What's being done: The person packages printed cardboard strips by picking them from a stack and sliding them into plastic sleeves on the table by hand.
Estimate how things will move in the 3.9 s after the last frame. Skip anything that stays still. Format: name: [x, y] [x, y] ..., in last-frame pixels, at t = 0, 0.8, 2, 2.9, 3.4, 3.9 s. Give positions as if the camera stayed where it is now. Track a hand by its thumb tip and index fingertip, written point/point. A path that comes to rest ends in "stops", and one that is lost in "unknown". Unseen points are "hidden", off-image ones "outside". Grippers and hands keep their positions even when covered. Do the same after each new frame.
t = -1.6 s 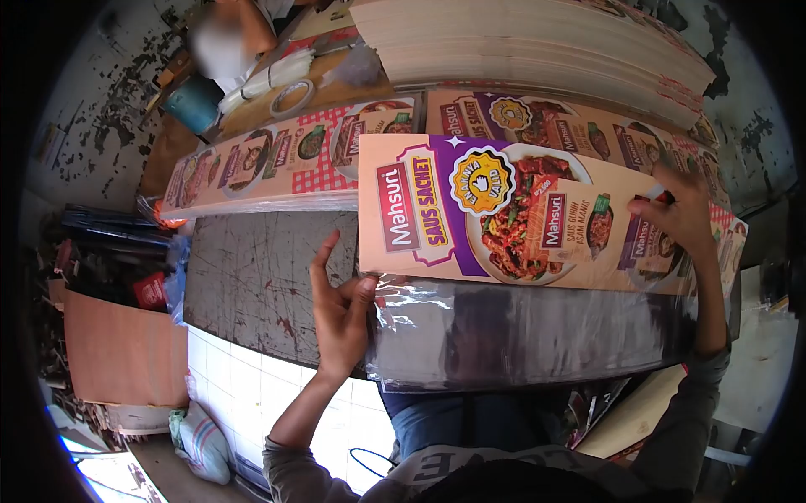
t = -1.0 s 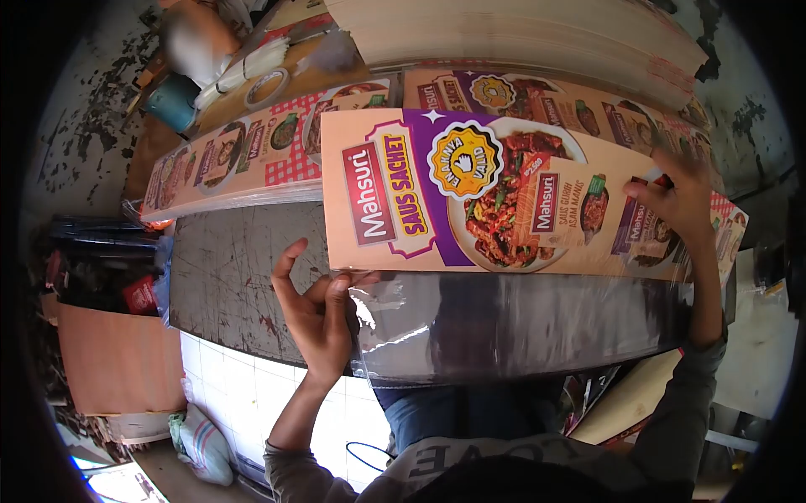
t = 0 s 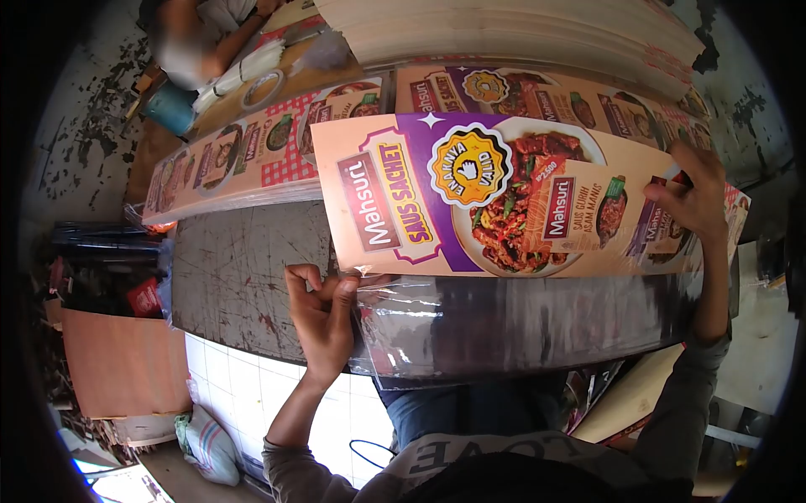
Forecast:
printed Mahsuri cardboard strip: [569, 205] [565, 213] [559, 233] [554, 242] [551, 240] [544, 269]
clear plastic sleeve: [535, 324] [537, 333] [534, 340] [530, 340] [523, 338] [519, 338]
left hand: [347, 278]/[318, 285] [350, 272]/[330, 269] [340, 284]/[351, 273] [350, 282]/[362, 273] [361, 294]/[370, 275] [358, 293]/[370, 281]
right hand: [643, 188]/[671, 164] [627, 195]/[637, 156] [405, 178]/[454, 126] [404, 219]/[446, 154] [412, 212]/[449, 151] [409, 249]/[453, 195]

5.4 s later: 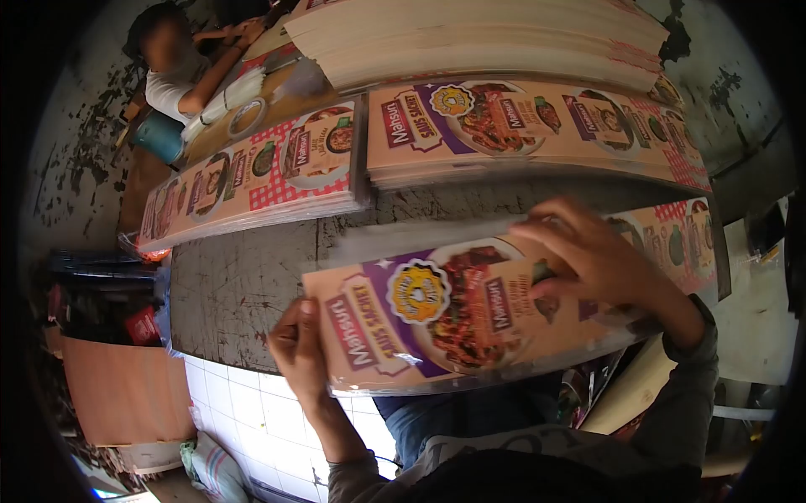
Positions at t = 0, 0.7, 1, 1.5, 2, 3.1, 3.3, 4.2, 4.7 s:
printed Mahsuri cardboard strip: [519, 299] [498, 291] [496, 285] [496, 288] [497, 293] [495, 303] [494, 303] [495, 306] [567, 123]
clear plastic sleeve: [519, 308] [497, 294] [496, 288] [495, 290] [497, 293] [495, 303] [494, 303] [495, 306] [567, 123]
left hand: [306, 303]/[323, 302] [383, 303]/[348, 247] [335, 272]/[307, 245] [309, 266]/[297, 238] [302, 259]/[292, 257] [307, 272]/[295, 273] [303, 268]/[294, 272] [287, 369]/[275, 344] [280, 238]/[264, 177]
right hand: [536, 299]/[520, 233] [627, 253]/[643, 211] [649, 227]/[664, 219] [654, 221]/[665, 223] [652, 223]/[661, 216] [654, 221]/[669, 219] [655, 222]/[671, 222] [698, 295]/[702, 282] [756, 191]/[755, 183]

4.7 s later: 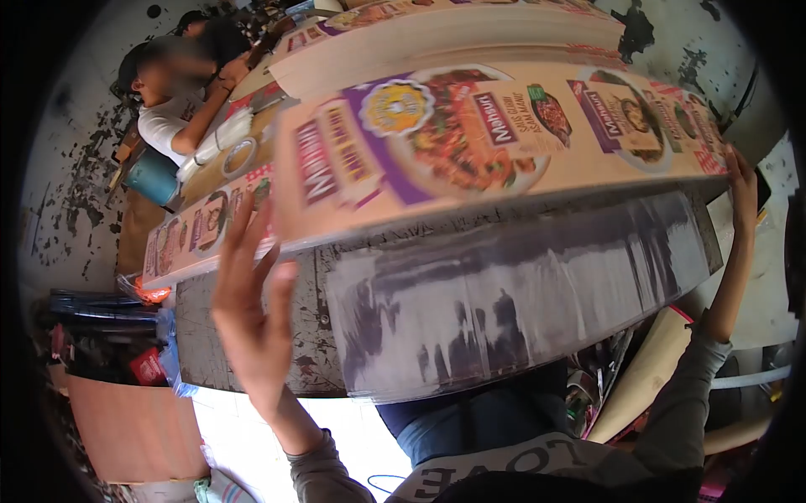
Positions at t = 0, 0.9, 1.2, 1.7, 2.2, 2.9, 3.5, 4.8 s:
printed Mahsuri cardboard strip: [441, 6] [441, 6] [441, 6] [440, 2] [465, 13] [484, 62] [491, 71] [414, 203]
clear plastic sleeve: [529, 296] [529, 296] [529, 296] [529, 296] [529, 296] [529, 296] [520, 300] [524, 336]
left hand: [286, 256]/[268, 207] [361, 334]/[347, 311] [355, 336]/[347, 316] [352, 332]/[341, 312] [353, 335]/[339, 311] [425, 339]/[399, 277] [405, 305]/[397, 267] [365, 298]/[351, 303]
right hand: [730, 158]/[728, 151] [588, 89]/[590, 66] [510, 15]/outside [512, 10]/outside [542, 48]/[543, 35] [536, 90]/[530, 31] [543, 62]/[552, 35] [463, 183]/[468, 155]

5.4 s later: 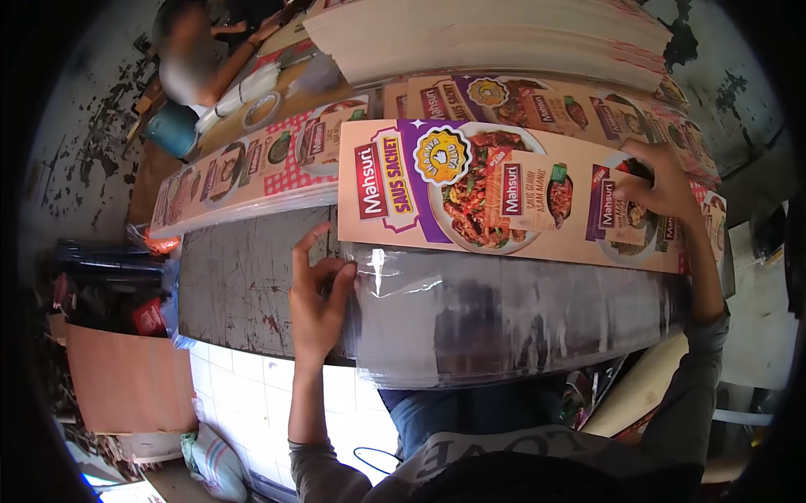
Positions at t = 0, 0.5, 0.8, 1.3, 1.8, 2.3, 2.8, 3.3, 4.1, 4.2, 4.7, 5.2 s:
clear plastic sleeve: [529, 317] [517, 312] [513, 314] [515, 309] [514, 303] [510, 300] [542, 302] [523, 310] [495, 303] stops
left hand: [348, 268]/[325, 232] [339, 263]/[321, 254] [338, 262]/[317, 262] [348, 262]/[327, 239] [346, 262]/[325, 233] [348, 258]/[324, 227] [352, 258]/[330, 231] [341, 252]/[318, 228] [340, 255]/[317, 243] [339, 257]/[317, 246] [338, 256]/[316, 248] [335, 256]/[310, 248]
right hand: [617, 197]/[618, 161] [616, 197]/[624, 163] [614, 204]/[625, 167] [605, 184]/[600, 135] [611, 184]/[601, 127] [606, 173]/[588, 117] [593, 171]/[585, 123] [610, 172]/[603, 121] [617, 175]/[606, 127] [615, 175]/[605, 127] [620, 176]/[610, 127] [625, 183]/[619, 131]

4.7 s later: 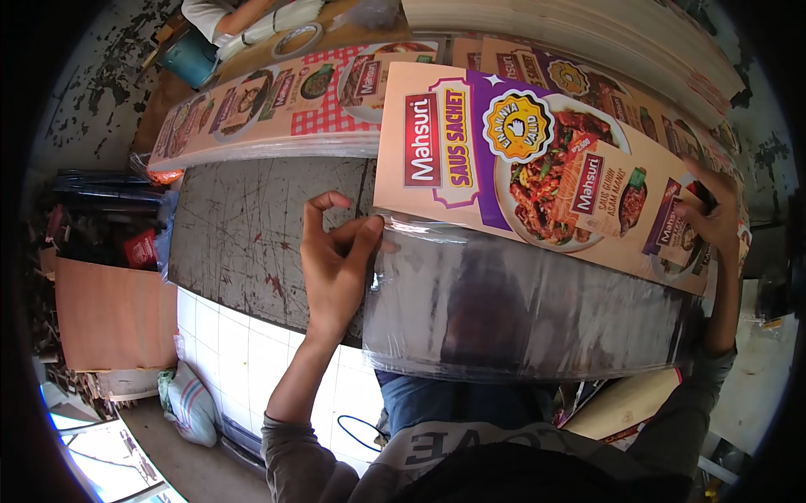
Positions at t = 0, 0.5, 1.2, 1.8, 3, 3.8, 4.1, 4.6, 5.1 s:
left hand: [374, 223]/[346, 208] [371, 223]/[339, 207] [371, 222]/[340, 215] [373, 222]/[345, 217] [371, 223]/[343, 205] [382, 219]/[356, 190] [379, 217]/[354, 191] [380, 218]/[357, 194] [380, 217]/[352, 198]

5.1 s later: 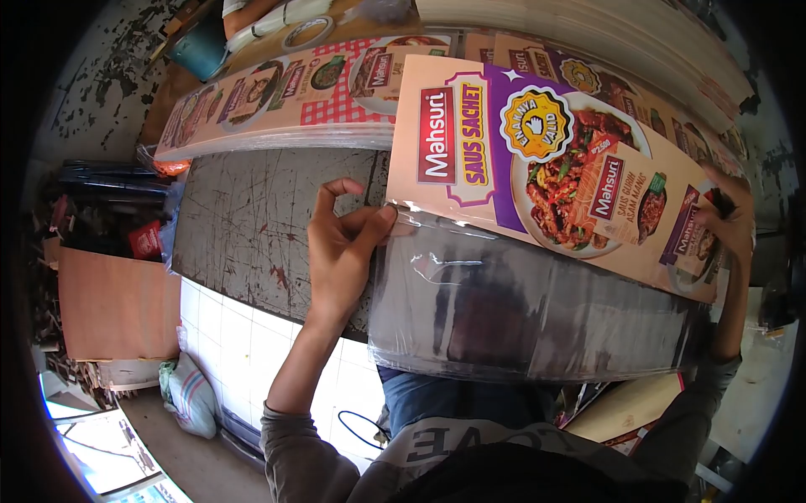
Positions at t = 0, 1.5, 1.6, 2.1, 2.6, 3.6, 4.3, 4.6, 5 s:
printed Mahsuri cardboard strip: [617, 194] [618, 189] [621, 189] [612, 186] [622, 209] [613, 223] [616, 222] [613, 216] [612, 215]
clear plastic sleeve: [544, 308] [546, 311] [545, 312] [552, 310] [553, 316] [550, 328] [555, 327] [551, 322] [546, 320]
left hand: [389, 209]/[360, 189] [389, 206]/[397, 207] [386, 208]/[394, 208] [388, 205]/[395, 204] [392, 192]/[396, 197] [387, 210]/[389, 215] [393, 203]/[364, 159] [392, 219]/[406, 223] [393, 215]/[404, 221]
right hand: [696, 218]/[701, 163] [696, 213]/[704, 161] [698, 216]/[708, 166] [687, 216]/[691, 167] [545, 142]/[588, 128] [487, 162]/[517, 115] [491, 158]/[525, 116] [495, 149]/[531, 117] [501, 153]/[528, 120]

